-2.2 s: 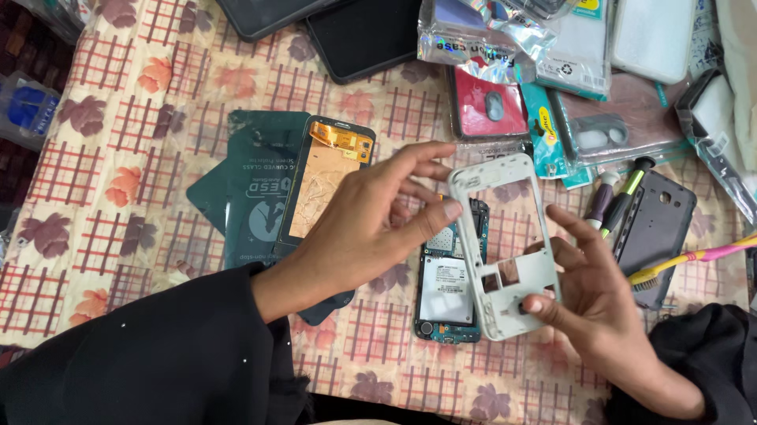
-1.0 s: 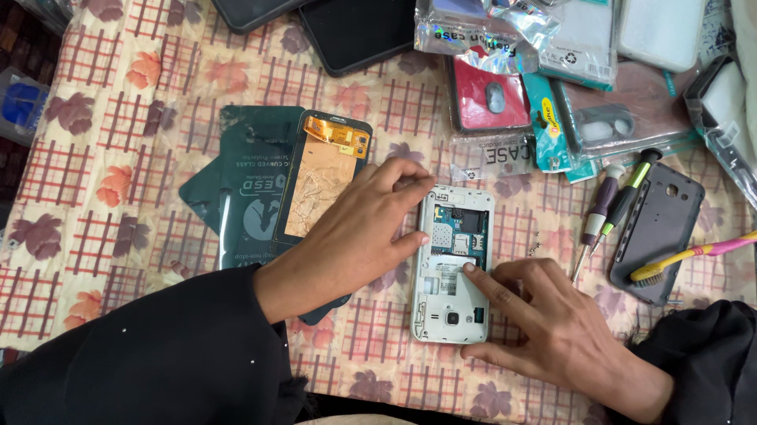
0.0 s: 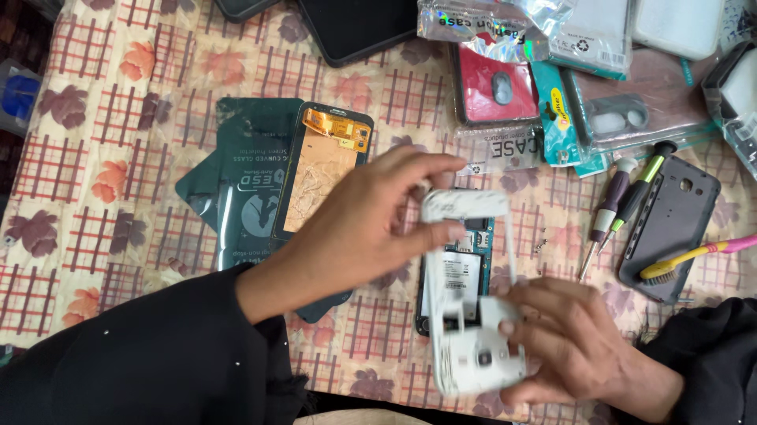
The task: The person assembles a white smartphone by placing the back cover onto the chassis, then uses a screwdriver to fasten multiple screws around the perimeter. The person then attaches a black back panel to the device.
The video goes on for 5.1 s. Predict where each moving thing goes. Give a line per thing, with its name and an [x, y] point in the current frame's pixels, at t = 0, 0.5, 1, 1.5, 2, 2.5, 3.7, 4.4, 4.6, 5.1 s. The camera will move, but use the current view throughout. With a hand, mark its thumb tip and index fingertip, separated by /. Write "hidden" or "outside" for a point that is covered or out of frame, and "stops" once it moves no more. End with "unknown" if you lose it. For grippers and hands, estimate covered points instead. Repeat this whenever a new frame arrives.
white phone housing frame: [473, 293] [567, 180] [485, 263] [466, 261] [465, 262] [462, 262] [472, 278] [471, 276] [475, 222] [486, 172]
phone chassis with circuit board: [455, 266] [455, 266] [455, 266] [455, 266] [455, 266] [455, 266] [471, 283] [469, 281] [477, 229] [486, 189]
left hand: [453, 243]/[453, 170] [440, 182]/[466, 199] [457, 260]/[457, 168] [431, 276]/[463, 170] [442, 263]/[461, 186] [446, 273]/[458, 184] [460, 249]/[454, 232] [469, 244]/[469, 228] [448, 196]/[455, 166] [474, 262]/[472, 233]
right hand: [496, 402]/[509, 318] [678, 226]/[679, 194] [501, 180]/[483, 176] [498, 148]/[493, 133] [490, 243]/[484, 180] [474, 278]/[479, 177] [499, 246]/[501, 193] [506, 246]/[491, 224] [490, 265]/[474, 253] [499, 262]/[490, 241]

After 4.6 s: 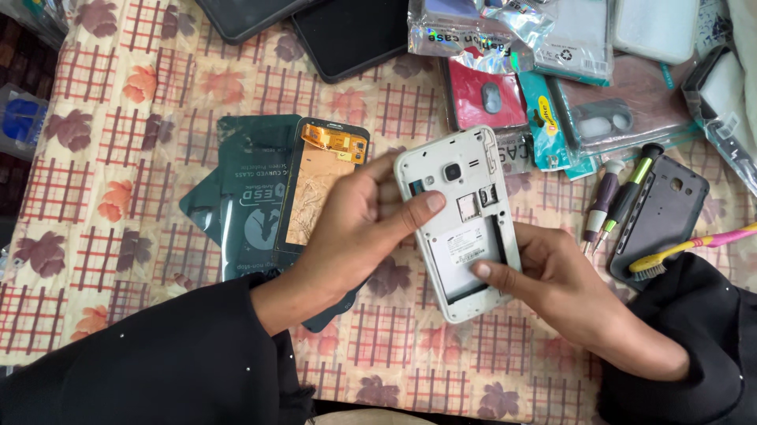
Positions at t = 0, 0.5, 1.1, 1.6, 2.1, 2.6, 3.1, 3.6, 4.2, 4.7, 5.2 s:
white phone housing frame: [461, 224] [470, 175] [475, 190] [475, 184] [481, 198] [462, 274] [449, 250] [452, 257] [447, 259] [458, 287] [463, 294]
phone chassis with circuit board: [462, 231] [470, 192] [474, 200] [472, 197] [478, 206] [458, 275] [449, 254] [450, 261] [446, 263] [456, 289] [462, 298]
left hand: [432, 201]/[438, 171] [461, 264]/[459, 235] [463, 269]/[448, 252] [460, 265]/[454, 246] [454, 279]/[455, 269] [438, 303]/[421, 242] [443, 281]/[440, 203] [432, 260]/[430, 205] [434, 269]/[427, 207] [430, 253]/[435, 210] [402, 196]/[421, 153]
right hand: [479, 266]/[464, 254] [488, 262]/[478, 241] [507, 246]/[496, 221] [499, 242]/[488, 217] [494, 242]/[484, 213] [542, 253]/[545, 239] [540, 259]/[535, 245] [535, 258]/[542, 239] [529, 249]/[523, 234] [517, 243]/[519, 226] [520, 240]/[525, 221]

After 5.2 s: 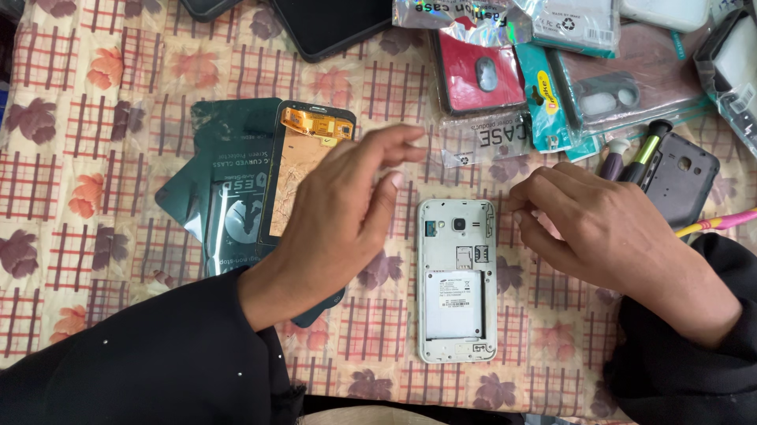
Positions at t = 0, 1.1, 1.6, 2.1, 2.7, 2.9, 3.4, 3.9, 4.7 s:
left hand: [397, 176]/[416, 130] [399, 172]/[412, 117] [402, 166]/[403, 105] [393, 159]/[401, 101] [419, 190]/[430, 158] [422, 192]/[435, 159] [443, 306]/[465, 224] [446, 290]/[451, 177] [444, 289]/[456, 168]
right hand: [521, 220]/[527, 201] [490, 239]/[491, 221] [497, 241]/[487, 222] [517, 218]/[502, 209] [506, 242]/[495, 225] [510, 211]/[494, 205] [550, 255]/[557, 240] [543, 220]/[556, 193] [486, 228]/[479, 185]

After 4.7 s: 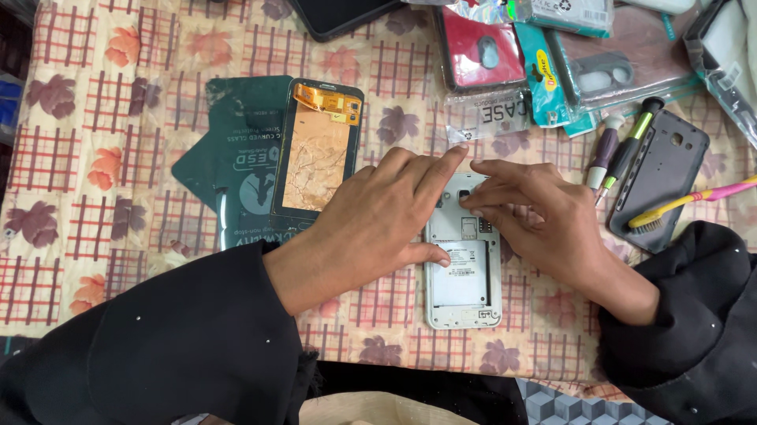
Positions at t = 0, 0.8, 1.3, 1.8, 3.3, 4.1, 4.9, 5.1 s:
white phone housing frame: [462, 250] [462, 250] [462, 255] [433, 118] [447, 196] [443, 199] [459, 197] [457, 196]
phone chassis with circuit board: [461, 254] [461, 254] [460, 259] [435, 139] [448, 201] [444, 203] [459, 203] [456, 202]
green and black screwdriver: [627, 151] [627, 151] [627, 151] [627, 151] [627, 151] [627, 151] [631, 158] [646, 144]
left hand: [443, 269]/[456, 147] [448, 269]/[454, 154] [442, 254]/[450, 154] [416, 128]/[405, 73] [438, 173]/[421, 150] [439, 183]/[418, 156] [446, 187]/[415, 112] [452, 206]/[443, 154]
right hand: [485, 209]/[479, 165] [494, 208]/[486, 192] [533, 190]/[537, 177] [581, 156]/[588, 145] [470, 285]/[469, 268] [475, 295]/[470, 262] [634, 150]/[659, 107] [654, 135]/[699, 76]

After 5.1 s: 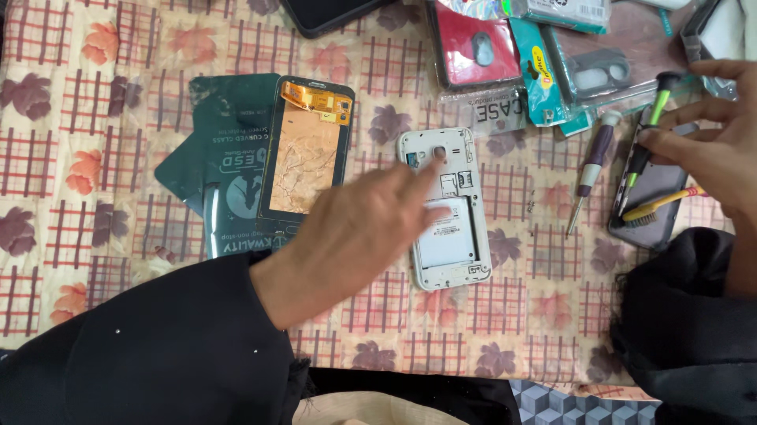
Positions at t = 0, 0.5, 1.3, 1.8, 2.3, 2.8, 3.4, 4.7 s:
purple and white screwdriver: [590, 172] [590, 172] [620, 226] [614, 291] [614, 322] [612, 329] [606, 318] [580, 318]
green and black screwdriver: [643, 144] [630, 162] [612, 164] stops
left hand: [443, 212]/[434, 158] [418, 292]/[446, 268] [429, 299]/[445, 285] [468, 296]/[464, 292] [467, 277]/[472, 278] [465, 282]/[469, 286] [462, 286]/[468, 289] [467, 295]/[461, 286]
right hand: [651, 134]/[698, 73] [625, 137]/[656, 90] [638, 230]/[645, 221] [643, 300]/[642, 268] [641, 323]/[643, 288] [625, 312]/[627, 300] [637, 317]/[616, 321] [558, 331]/[550, 298]

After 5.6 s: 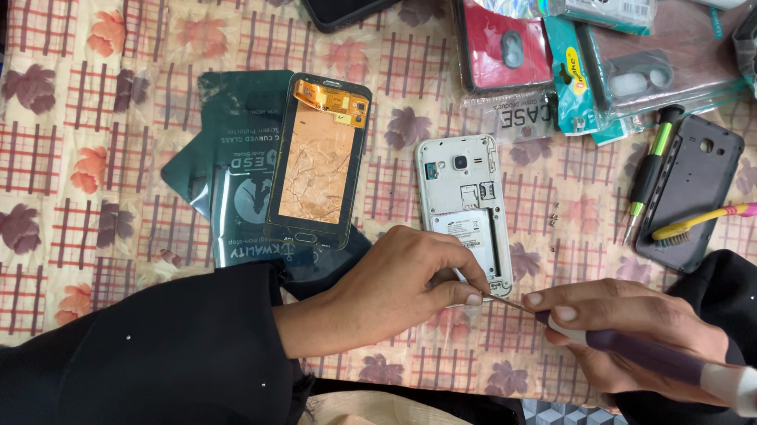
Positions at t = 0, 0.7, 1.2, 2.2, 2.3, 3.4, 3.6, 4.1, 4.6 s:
purple and white screwdriver: [597, 336] [597, 342] [574, 338] [546, 339] [557, 340] [575, 347] [562, 343] [552, 340] [550, 332]
left hand: [476, 297]/[480, 288] [473, 298]/[476, 288] [471, 323]/[481, 262] [446, 297]/[478, 255] [448, 298]/[473, 270] [459, 310]/[478, 280] [447, 296]/[478, 275] stops
right hand: [569, 339]/[566, 313] [571, 342]/[569, 318] [571, 342]/[549, 320] [641, 389]/[528, 320] [618, 368]/[540, 325] [547, 339]/[548, 313] [537, 337]/[546, 322] [530, 340]/[562, 322] [520, 347]/[561, 333]

